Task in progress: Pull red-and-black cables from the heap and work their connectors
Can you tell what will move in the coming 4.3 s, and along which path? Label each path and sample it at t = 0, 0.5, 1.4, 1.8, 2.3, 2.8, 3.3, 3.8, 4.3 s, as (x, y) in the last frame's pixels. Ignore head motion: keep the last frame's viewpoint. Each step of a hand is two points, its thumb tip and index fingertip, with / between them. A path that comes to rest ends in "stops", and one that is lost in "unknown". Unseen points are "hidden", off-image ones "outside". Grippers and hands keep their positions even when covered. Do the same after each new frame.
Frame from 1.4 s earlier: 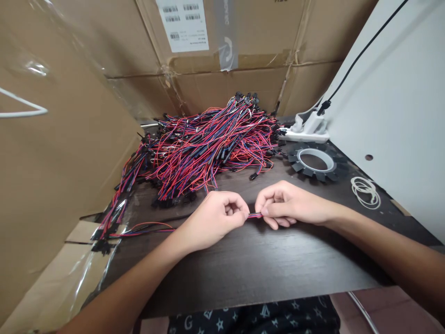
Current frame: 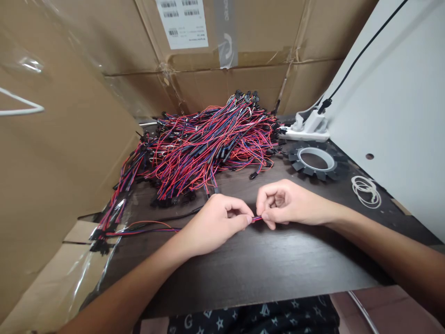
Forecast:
right hand: (264, 220)/(260, 217) (265, 221)/(263, 217) (257, 221)/(258, 226) (259, 221)/(258, 227) (256, 221)/(256, 229) (260, 218)/(265, 229) (261, 221)/(267, 230) (259, 222)/(256, 229) (259, 224)/(261, 232)

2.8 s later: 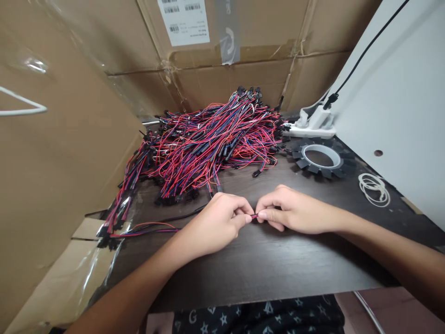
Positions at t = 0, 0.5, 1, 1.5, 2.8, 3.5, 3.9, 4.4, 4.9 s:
right hand: (263, 216)/(268, 227) (265, 220)/(271, 229) (263, 221)/(259, 227) (263, 222)/(264, 230) (258, 223)/(260, 228) (260, 221)/(263, 229) (260, 223)/(264, 230) (261, 222)/(263, 230) (260, 222)/(261, 225)

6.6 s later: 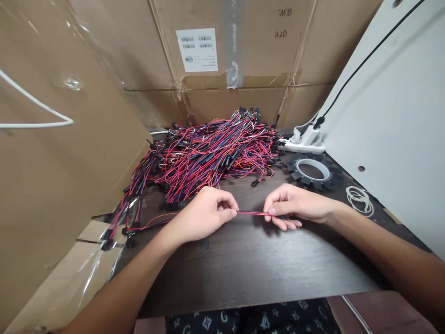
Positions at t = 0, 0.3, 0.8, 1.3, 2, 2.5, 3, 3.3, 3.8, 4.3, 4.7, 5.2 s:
red-and-black multi-wire cable with connectors: (249, 213) (249, 213) (248, 211) (256, 216) (253, 216) (254, 220) stops
left hand: (236, 213)/(237, 219) (236, 213)/(236, 221) (235, 213)/(236, 220) (252, 218)/(256, 227) (251, 218)/(250, 225) (249, 219)/(251, 228) (249, 219)/(252, 228) stops
right hand: (266, 213)/(267, 222) (262, 211)/(265, 218) (262, 206)/(267, 212) (259, 214)/(261, 221) (255, 215)/(257, 216) (257, 222)/(263, 221) (258, 221)/(258, 228) (257, 222)/(260, 230) (260, 223)/(263, 229) (255, 223)/(262, 229) (256, 223)/(262, 231) (257, 225)/(261, 233)

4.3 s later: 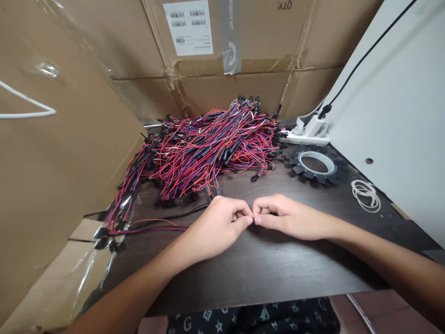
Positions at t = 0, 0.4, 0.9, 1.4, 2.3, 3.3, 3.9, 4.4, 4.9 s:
right hand: (254, 221)/(262, 227) (256, 222)/(262, 229) (256, 223)/(260, 231) (256, 224)/(260, 232) (265, 226)/(256, 231) (266, 223)/(259, 218) (264, 225)/(262, 222) (264, 226)/(267, 225) (265, 227)/(268, 226)

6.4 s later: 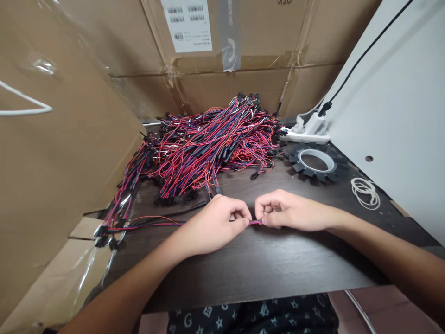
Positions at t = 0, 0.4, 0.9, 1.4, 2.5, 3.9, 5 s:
right hand: (262, 226)/(263, 225) (261, 225)/(263, 224) (260, 225)/(263, 226) (260, 227)/(263, 227) (260, 225)/(261, 232) (259, 229)/(263, 236) (270, 221)/(280, 230)

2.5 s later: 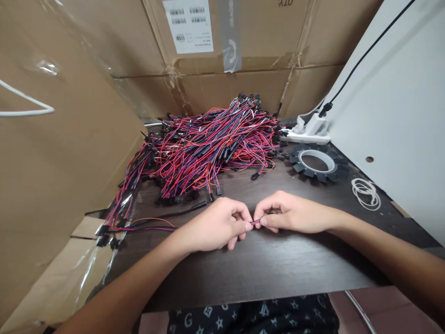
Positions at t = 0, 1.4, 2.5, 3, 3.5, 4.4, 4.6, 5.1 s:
left hand: (254, 226)/(252, 233) (254, 225)/(252, 233) (246, 220)/(246, 224) (244, 215)/(247, 221) (245, 219)/(248, 227) (243, 221)/(245, 229) stops
right hand: (261, 225)/(261, 232) (259, 229)/(264, 236) (270, 221)/(281, 230) (271, 222)/(281, 229) (271, 225)/(281, 231) (270, 227)/(281, 234) (269, 226)/(280, 233) (260, 228)/(261, 238)

